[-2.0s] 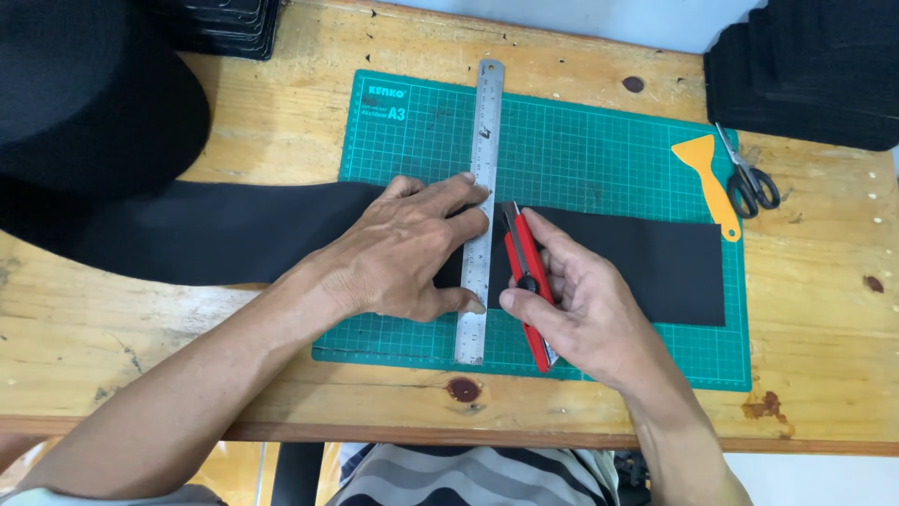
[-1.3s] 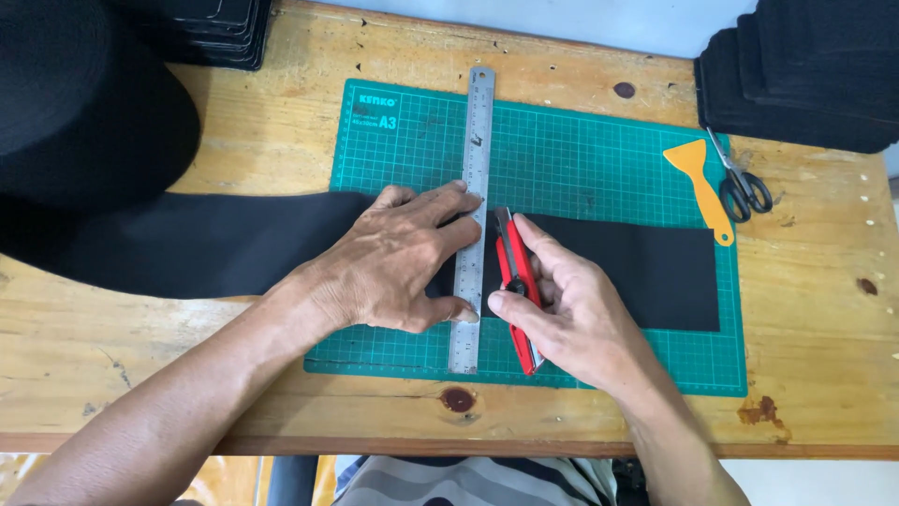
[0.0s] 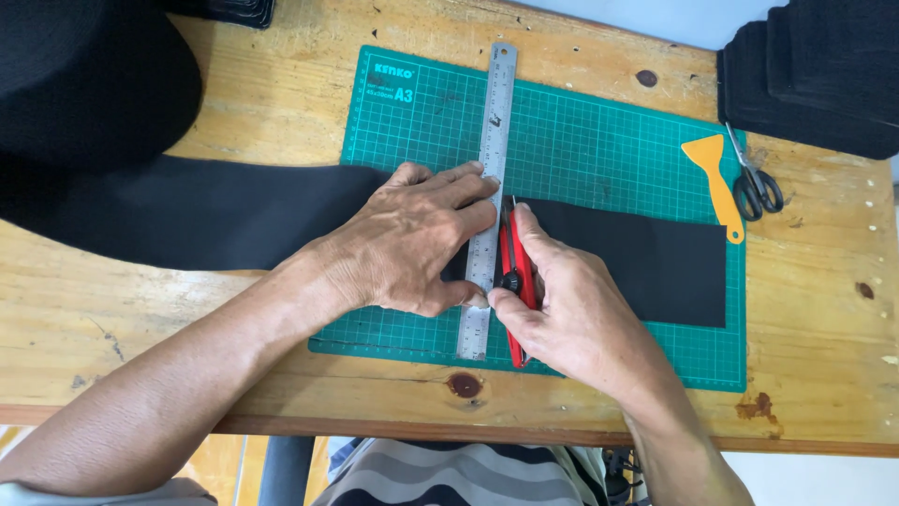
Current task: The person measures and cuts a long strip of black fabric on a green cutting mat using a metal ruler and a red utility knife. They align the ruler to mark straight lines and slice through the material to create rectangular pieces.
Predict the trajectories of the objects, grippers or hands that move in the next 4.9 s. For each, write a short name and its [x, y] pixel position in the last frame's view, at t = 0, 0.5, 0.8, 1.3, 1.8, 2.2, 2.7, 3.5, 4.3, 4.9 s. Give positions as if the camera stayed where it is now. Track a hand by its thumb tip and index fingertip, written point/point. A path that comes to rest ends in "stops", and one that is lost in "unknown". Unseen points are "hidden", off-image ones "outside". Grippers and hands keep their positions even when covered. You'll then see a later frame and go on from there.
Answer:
red utility knife: [517, 281] [515, 300] [515, 313] [515, 348] [515, 380] [517, 397] [564, 354] [526, 267] [529, 357] [571, 327]
right hand: [493, 294]/[518, 204] [489, 312]/[516, 219] [492, 332]/[511, 241] [491, 366]/[509, 268] [494, 398]/[508, 296] [496, 413]/[506, 304] [543, 376]/[556, 262] [497, 282]/[508, 194] [507, 370]/[506, 274] [542, 346]/[564, 242]

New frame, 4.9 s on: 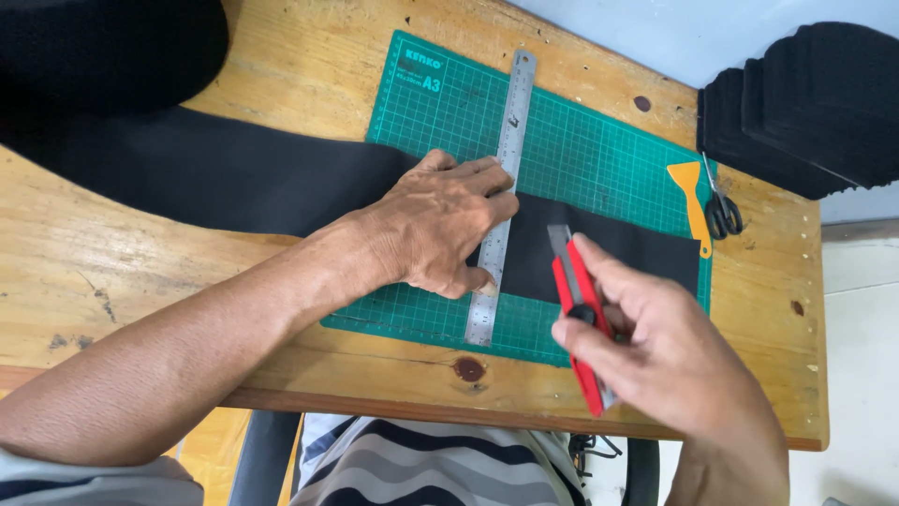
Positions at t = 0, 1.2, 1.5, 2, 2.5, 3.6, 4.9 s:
red utility knife: [582, 316] [532, 267] [532, 279] [527, 317] [524, 348] [554, 261] [782, 280]
right hand: [557, 331]/[576, 239] [512, 279]/[528, 199] [514, 291]/[520, 217] [512, 328]/[527, 248] [512, 358]/[521, 273] [523, 269]/[543, 192] [739, 283]/[765, 250]

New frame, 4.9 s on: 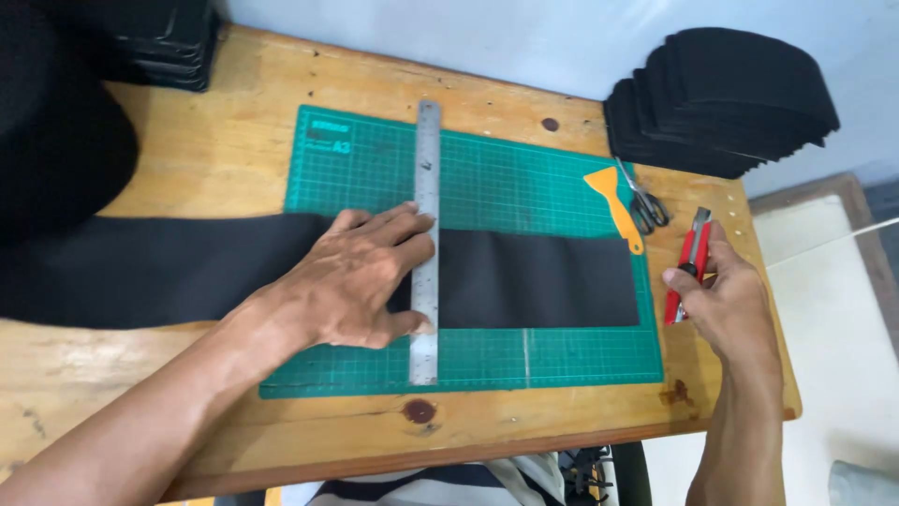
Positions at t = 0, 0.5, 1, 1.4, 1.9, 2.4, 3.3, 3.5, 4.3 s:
metal ruler: [426, 242] [422, 240] [425, 235] [418, 225] [418, 221] [416, 220] [386, 181] [382, 185] [403, 176]
long black fabric strip: [162, 270] [162, 270] [162, 270] [162, 270] [162, 270] [162, 270] [187, 248] [174, 252] [304, 181]
rectangular black fabric piece: [541, 280] [541, 280] [547, 288] [556, 292] [564, 296] [545, 308] [585, 272] stops
left hand: [421, 328]/[428, 258] [422, 328]/[428, 254] [427, 318]/[426, 244] [422, 301]/[421, 234] [420, 301]/[420, 229] [423, 295]/[419, 223] [402, 255]/[387, 169] [377, 328]/[373, 212] [234, 152]/[246, 82]
right hand: [671, 271]/[690, 235] [624, 265]/[636, 241] [616, 286]/[625, 234] [625, 287]/[629, 238] [633, 287]/[644, 241] [622, 313]/[620, 302] [648, 297]/[671, 292] [651, 296]/[680, 282] [656, 297]/[678, 269]

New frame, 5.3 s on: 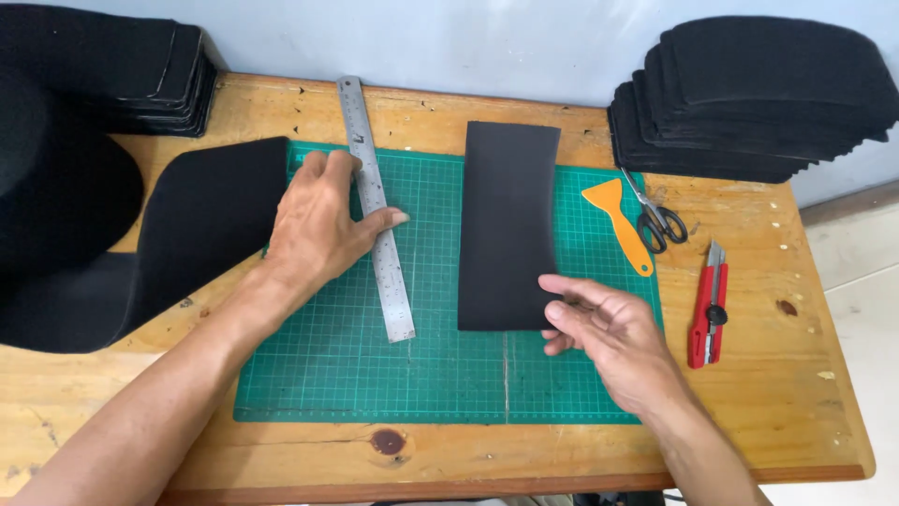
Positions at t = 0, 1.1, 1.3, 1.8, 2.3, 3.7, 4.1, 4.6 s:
metal ruler: [375, 208] [358, 204] [344, 222] [350, 232] [415, 255] [416, 274] [414, 277] [412, 287]
rectangular black fabric piece: [508, 226] [530, 199] [534, 196] [536, 188] [538, 188] [528, 183] stops
left hand: [403, 217]/[353, 183] [427, 261]/[418, 240] [429, 259]/[418, 250] [418, 252]/[416, 253] [482, 260]/[489, 268] [462, 276]/[491, 270] [464, 280]/[492, 270] [463, 300]/[494, 269]
right hand: [549, 313]/[541, 278] [556, 285]/[555, 260] [559, 280]/[559, 254] [561, 275]/[562, 253] [572, 268]/[557, 251] [564, 272]/[558, 265] [566, 276]/[559, 264] [563, 285]/[556, 265]

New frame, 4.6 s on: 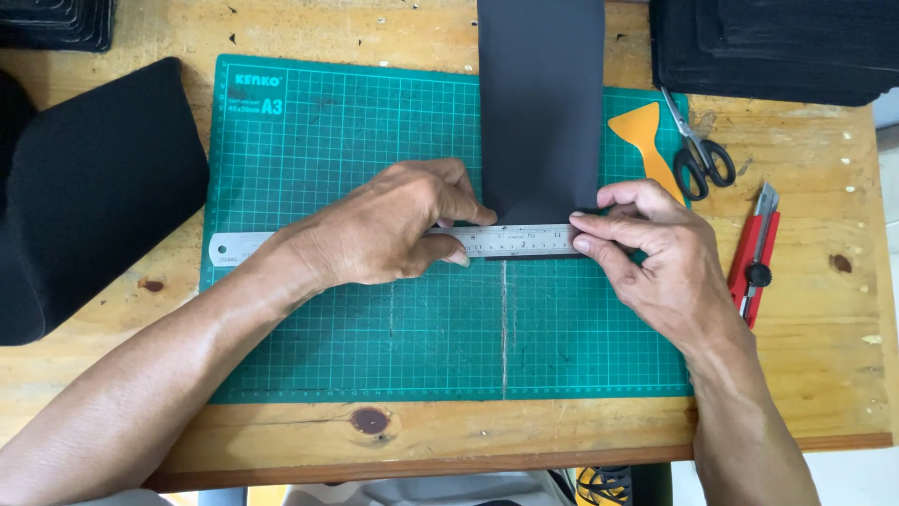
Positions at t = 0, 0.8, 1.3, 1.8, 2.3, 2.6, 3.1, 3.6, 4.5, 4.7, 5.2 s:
red utility knife: [753, 259] [753, 259] [753, 259] [753, 259] [753, 259] [753, 259] [753, 259] [753, 259] [721, 312] [645, 347] [618, 319]
left hand: [459, 259]/[496, 220] [460, 263]/[493, 228] [460, 263]/[491, 231] [459, 262]/[495, 228] [460, 261]/[494, 228] [459, 260]/[494, 229] [474, 251]/[496, 232] [533, 245]/[555, 261] [544, 236]/[545, 260] [545, 239]/[542, 262] [544, 238]/[571, 258]
right hand: [579, 240]/[573, 216] [576, 241]/[571, 212] [576, 243]/[573, 216] [579, 238]/[576, 225] [579, 239]/[577, 228] [579, 239]/[576, 228] [580, 238]/[574, 230] [585, 236]/[579, 231] [717, 296]/[717, 277] [627, 341]/[647, 271] [605, 322]/[615, 261]

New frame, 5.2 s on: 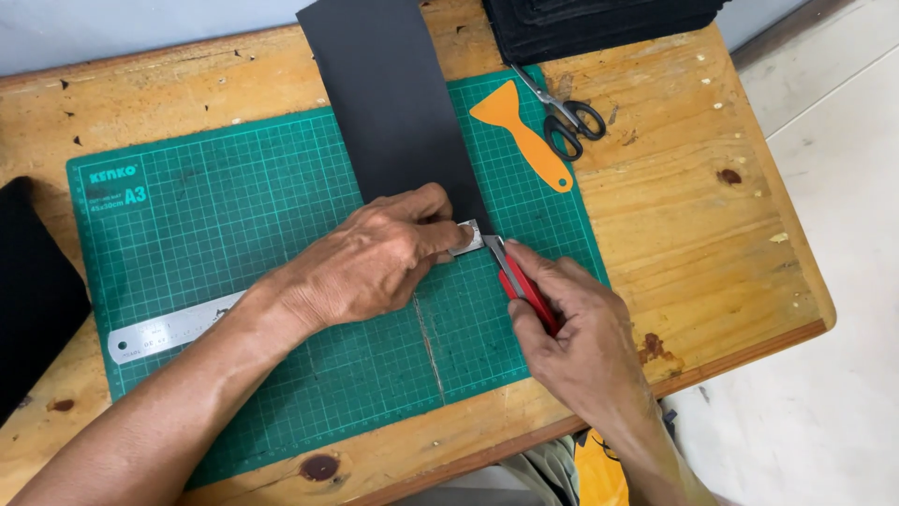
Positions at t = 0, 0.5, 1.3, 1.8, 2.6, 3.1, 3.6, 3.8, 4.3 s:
red utility knife: [528, 295] [526, 297] [510, 301] [517, 310] [530, 327] [524, 297] [522, 300] [517, 304] hidden
right hand: [515, 302]/[509, 242] [514, 302]/[509, 242] [506, 313]/[501, 246] [494, 322]/[491, 247] [520, 328]/[507, 258] [513, 302]/[506, 243] [511, 304]/[501, 241] [511, 311]/[498, 242] [512, 316]/[495, 247]

